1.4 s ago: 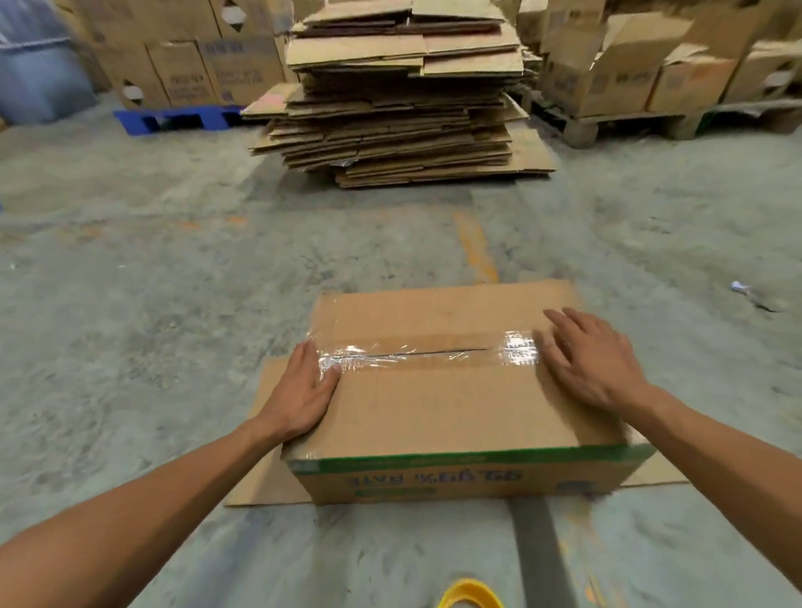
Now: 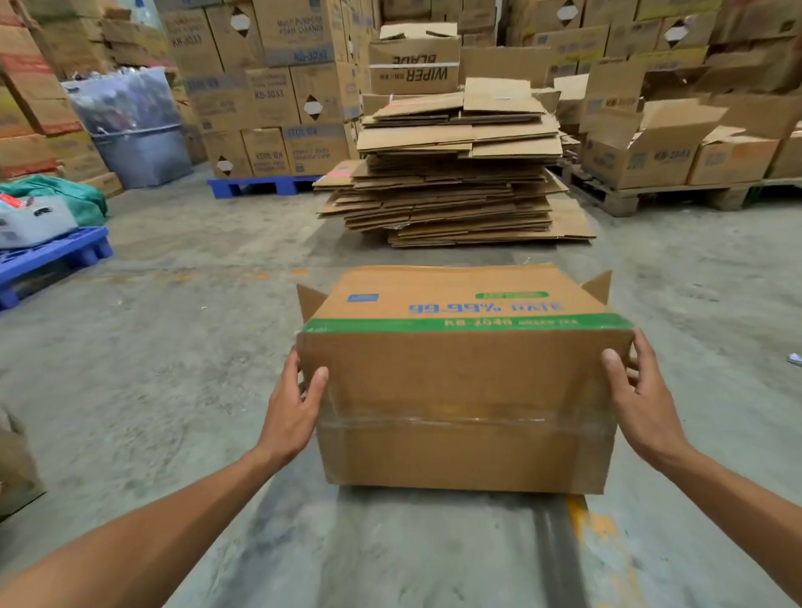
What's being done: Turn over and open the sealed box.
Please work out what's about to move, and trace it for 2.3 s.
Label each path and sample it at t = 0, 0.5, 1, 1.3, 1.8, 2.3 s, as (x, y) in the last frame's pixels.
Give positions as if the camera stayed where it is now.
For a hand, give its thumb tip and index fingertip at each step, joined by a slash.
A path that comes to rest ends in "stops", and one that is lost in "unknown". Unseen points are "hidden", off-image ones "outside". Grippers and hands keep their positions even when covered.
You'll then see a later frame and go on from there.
brown cardboard box with green stripe: (461, 376) (458, 379) (457, 374) (456, 353) (429, 356) (424, 363)
left hand: (327, 366)/(306, 338) (320, 335)/(311, 328) (346, 335)/(340, 324) (341, 325)/(328, 308) (331, 403)/(287, 358) (331, 434)/(309, 407)
right hand: (605, 350)/(628, 320) (612, 335)/(600, 347) (571, 327)/(593, 310) (568, 318)/(583, 289) (530, 390)/(580, 328) (524, 435)/(544, 386)

